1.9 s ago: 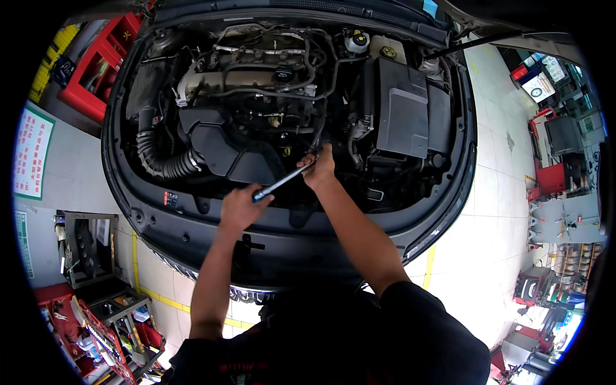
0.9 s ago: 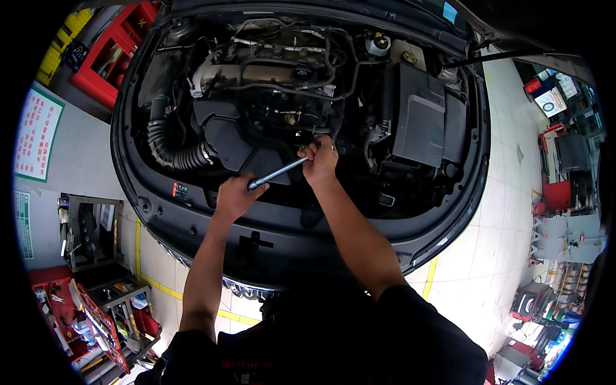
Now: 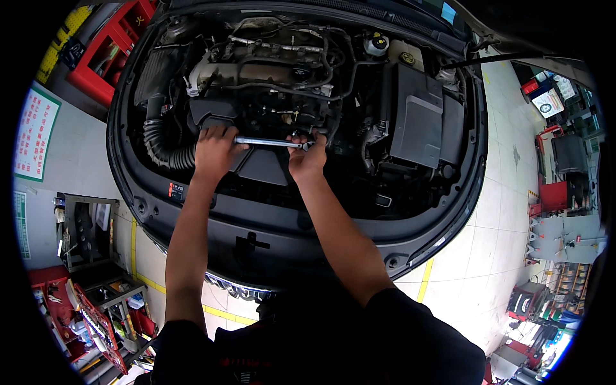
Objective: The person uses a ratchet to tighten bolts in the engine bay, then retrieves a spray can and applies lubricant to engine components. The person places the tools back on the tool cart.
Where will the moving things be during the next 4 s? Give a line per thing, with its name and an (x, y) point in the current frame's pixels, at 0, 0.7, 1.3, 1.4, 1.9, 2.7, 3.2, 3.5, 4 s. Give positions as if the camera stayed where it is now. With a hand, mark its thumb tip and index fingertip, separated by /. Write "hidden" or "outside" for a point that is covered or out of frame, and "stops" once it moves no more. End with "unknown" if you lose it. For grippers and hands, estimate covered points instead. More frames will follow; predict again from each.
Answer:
blue-handled ratchet wrench with extension and socket: (262, 141) (275, 172) (265, 115) (273, 101) (296, 93) (294, 98) (321, 93) (303, 94) (325, 94)
left hand: (244, 149)/(234, 137) (254, 190)/(248, 180) (245, 105)/(254, 92) (250, 96)/(250, 78) (263, 139)/(261, 135) (261, 141)/(260, 135) (258, 139)/(258, 136) stops
right hand: (315, 134)/(308, 136) (309, 134)/(306, 134) (275, 135)/(284, 131) (275, 126)/(284, 128) (287, 105)/(296, 123) (286, 111)/(295, 125) (306, 99)/(307, 114) (295, 110)/(304, 127) (309, 99)/(306, 113)

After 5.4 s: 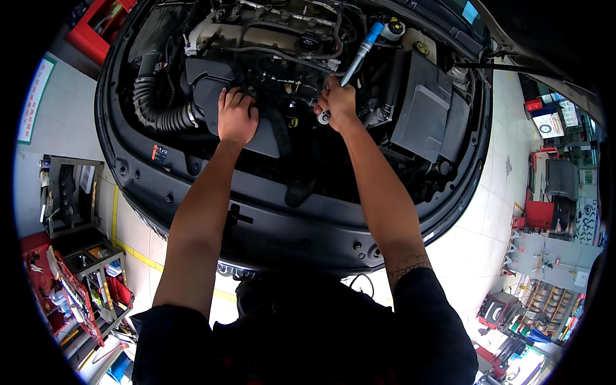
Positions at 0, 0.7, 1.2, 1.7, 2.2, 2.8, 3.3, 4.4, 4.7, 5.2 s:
blue-handled ratchet wrench with extension and socket: (348, 74) (364, 117) (360, 88) (357, 84) (349, 79) (348, 93) (311, 58) (272, 69) (337, 67) (246, 94)
right hand: (330, 74)/(330, 89) (352, 105)/(340, 115) (342, 85)/(337, 98) (341, 81)/(334, 96) (329, 74)/(321, 85) (332, 77)/(318, 84) (287, 66)/(287, 74) (265, 81)/(282, 92) (319, 57)/(309, 68) (251, 101)/(267, 103)

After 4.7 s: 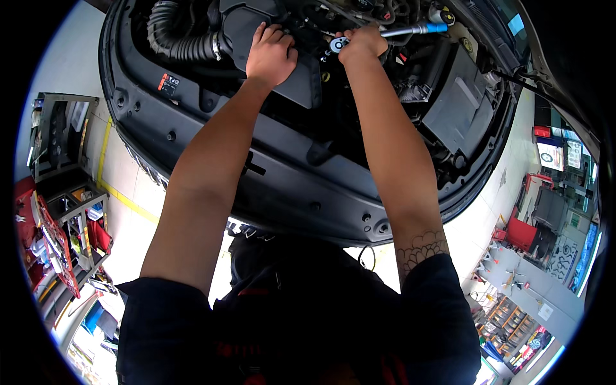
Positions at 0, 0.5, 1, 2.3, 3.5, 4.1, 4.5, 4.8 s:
blue-handled ratchet wrench with extension and socket: (388, 34) (283, 34) (333, 9) (320, 13) (304, 32) (283, 49) (383, 31) (300, 35)
right hand: (371, 18)/(358, 26) (289, 43)/(304, 50) (321, 18)/(327, 32) (317, 29)/(321, 36) (323, 51)/(318, 41) (315, 59)/(310, 50) (354, 33)/(363, 31) (326, 54)/(321, 42)

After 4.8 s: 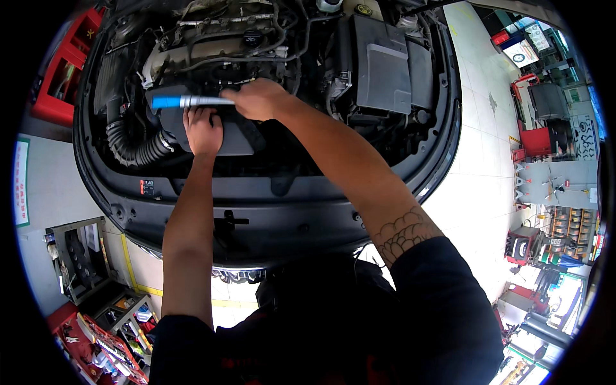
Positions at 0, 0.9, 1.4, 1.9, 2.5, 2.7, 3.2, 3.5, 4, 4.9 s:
blue-handled ratchet wrench with extension and socket: (217, 101) (253, 58) (264, 50) (267, 49) (235, 65) (219, 104) (216, 123) (284, 54) (274, 59) (223, 123)
right hand: (244, 104)/(236, 95) (256, 83)/(260, 73) (261, 72)/(266, 60) (251, 77)/(259, 64) (253, 86)/(251, 73) (241, 106)/(231, 96) (242, 120)/(228, 113) (272, 62)/(284, 54) (264, 70)/(270, 57) (247, 121)/(239, 117)

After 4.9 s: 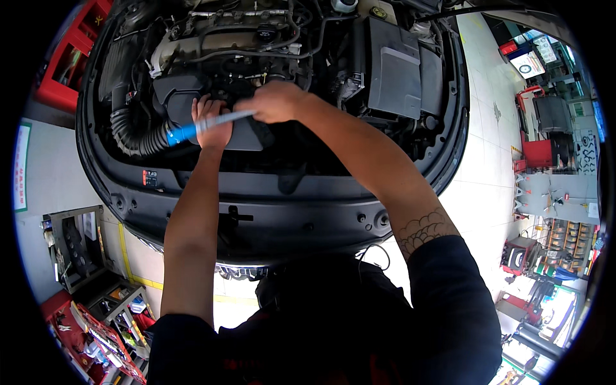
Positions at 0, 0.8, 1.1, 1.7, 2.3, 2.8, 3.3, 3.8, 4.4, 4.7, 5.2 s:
blue-handled ratchet wrench with extension and socket: (233, 116) (247, 79) (285, 59) (323, 67) (239, 91) (317, 64) (359, 86) (487, 168) (437, 185) (441, 230) (389, 359)
left hand: (223, 108)/(223, 105) (225, 107)/(225, 103) (226, 107)/(226, 104) (225, 108)/(225, 105) (223, 108)/(224, 104) (223, 107)/(224, 104) (223, 107)/(224, 105) (213, 106)/(213, 99) (300, 131)/(336, 134) (293, 160)/(337, 162) (385, 265)/(388, 281)
right hand: (258, 116)/(249, 111) (255, 89)/(260, 83) (282, 75)/(286, 69) (304, 73)/(303, 72) (263, 100)/(259, 91) (304, 72)/(302, 70) (333, 99)/(331, 97) (482, 164)/(477, 152) (430, 189)/(423, 187) (428, 238)/(422, 235) (384, 359)/(385, 356)

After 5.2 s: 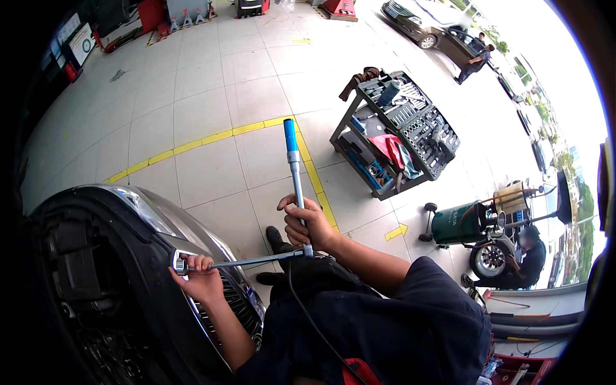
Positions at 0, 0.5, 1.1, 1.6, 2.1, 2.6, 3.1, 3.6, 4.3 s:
blue-handled ratchet wrench with extension and socket: (297, 188) (395, 185) (431, 167) (420, 145) (420, 140) (426, 140) hidden hidden hidden
left hand: (168, 266)/(182, 255) (284, 194)/(301, 196) (367, 133)/(375, 142) (367, 113)/(367, 122) (378, 121)/(370, 122) (327, 252)/(321, 256) (285, 293)/(279, 291) (151, 330)/(147, 332) (168, 350)/(169, 353)
right hand: (287, 208)/(281, 210) (388, 191)/(384, 194) (426, 173)/(426, 172) (415, 149)/(416, 149) (417, 152)/(415, 148) (421, 159)/(419, 151) (339, 146)/(335, 139) (129, 209)/(119, 204) (92, 215)/(83, 206)

